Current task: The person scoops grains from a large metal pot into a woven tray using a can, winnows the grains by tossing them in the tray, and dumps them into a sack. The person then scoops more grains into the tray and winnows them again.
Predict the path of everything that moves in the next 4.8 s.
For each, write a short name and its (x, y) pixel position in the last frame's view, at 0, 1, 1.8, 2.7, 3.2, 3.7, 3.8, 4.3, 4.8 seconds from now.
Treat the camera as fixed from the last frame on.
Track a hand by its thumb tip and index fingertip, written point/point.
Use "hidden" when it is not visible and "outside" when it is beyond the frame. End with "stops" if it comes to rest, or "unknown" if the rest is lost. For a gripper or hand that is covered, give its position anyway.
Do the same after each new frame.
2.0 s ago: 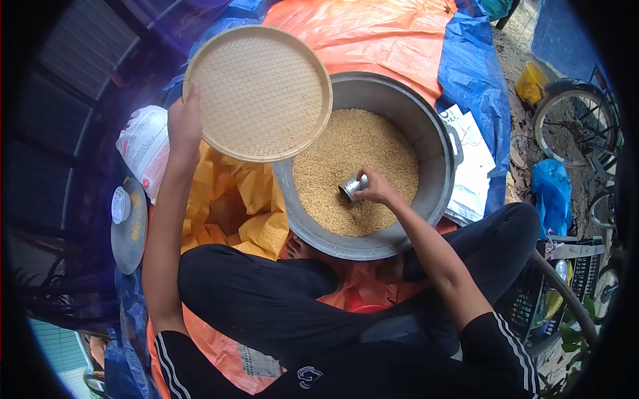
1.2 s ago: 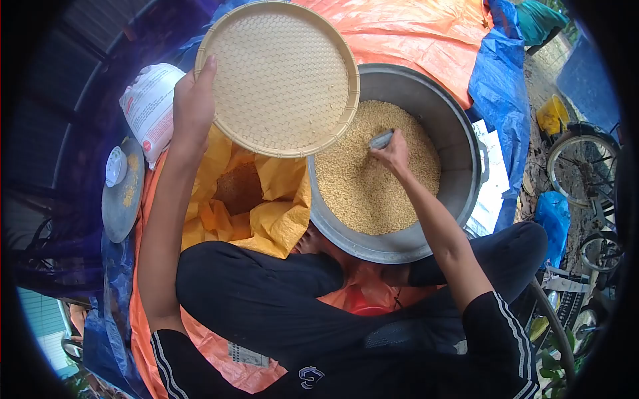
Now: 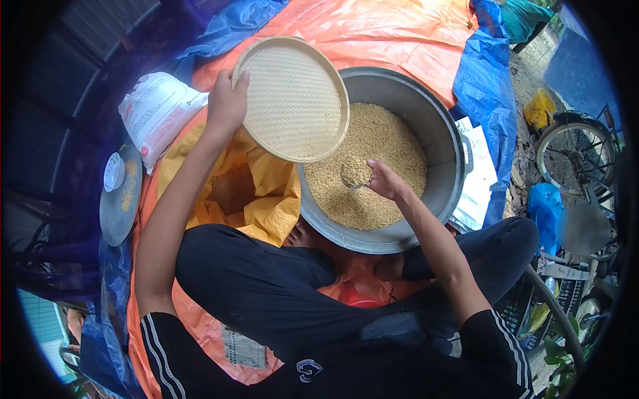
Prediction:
round woven bamboo tray: (291, 100) (354, 143) (352, 143) (361, 114) (382, 175) (385, 169) (387, 175) (393, 177) (390, 171)
small metal can: (355, 174) (408, 99) (419, 88) (415, 186) hidden hidden hidden hidden hidden
left hand: (246, 71)/(239, 77) (296, 113)/(300, 118) (295, 113)/(299, 118) (287, 97)/(295, 98) (309, 158)/(324, 167) (325, 161)/(326, 170) (326, 162)/(328, 172) (330, 169)/(332, 177) (331, 162)/(330, 169)
right hand: (368, 159)/(360, 164) (401, 105)/(425, 85) (412, 118)/(427, 86) (449, 135)/(420, 136) (438, 180)/(431, 182) (440, 183)/(436, 183) (437, 186)/(432, 188) (444, 180)/(436, 186) (437, 185)/(437, 188)

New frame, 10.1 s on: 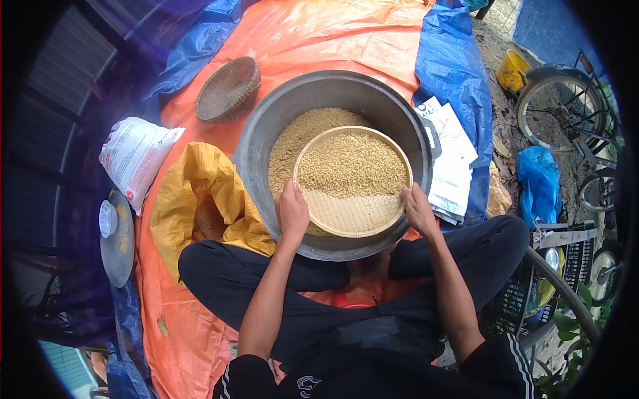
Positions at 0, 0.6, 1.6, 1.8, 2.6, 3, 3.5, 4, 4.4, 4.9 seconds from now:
left hand: (296, 182)/(298, 187) (291, 182)/(293, 190) (291, 179)/(291, 176) (293, 180)/(289, 173) (287, 179)/(291, 188) stops

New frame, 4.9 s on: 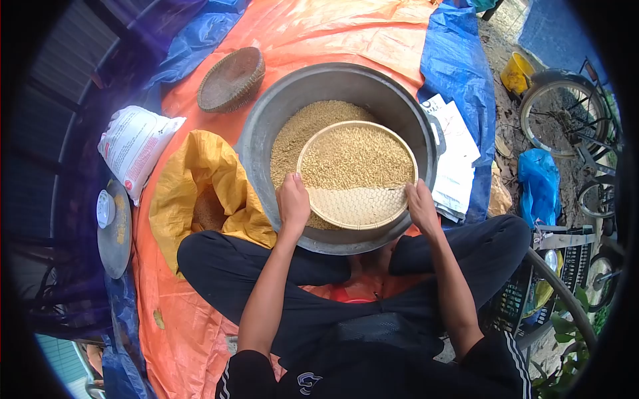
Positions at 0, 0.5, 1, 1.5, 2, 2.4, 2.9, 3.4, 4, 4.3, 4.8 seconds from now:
round woven bamboo tray: (357, 175) (357, 172) (356, 166) (362, 159) (356, 170) (357, 175) (353, 176) (354, 173) (357, 170) (359, 165) (358, 171)

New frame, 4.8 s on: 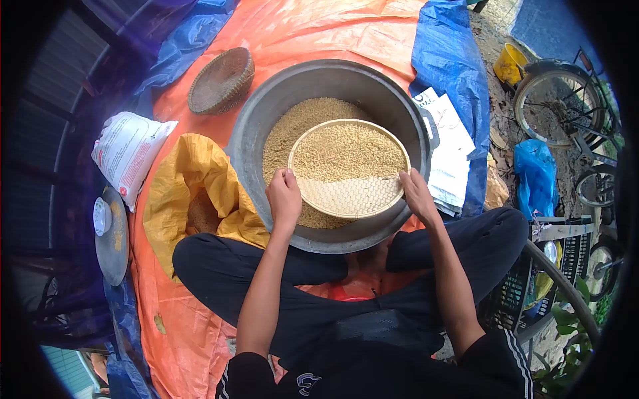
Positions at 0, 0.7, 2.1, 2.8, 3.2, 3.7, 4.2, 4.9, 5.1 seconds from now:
round woven bamboo tray: (349, 169) (351, 163) (348, 147) (349, 166) (349, 173) (348, 151) (350, 153) (353, 164) (352, 162)
left hand: (288, 170)/(290, 173) (288, 168)/(289, 167) (283, 167)/(284, 162) (292, 170)/(290, 169) (289, 173)/(289, 177) (285, 169)/(287, 164) (289, 167)/(288, 160) (292, 171)/(294, 166) (291, 170)/(292, 165)

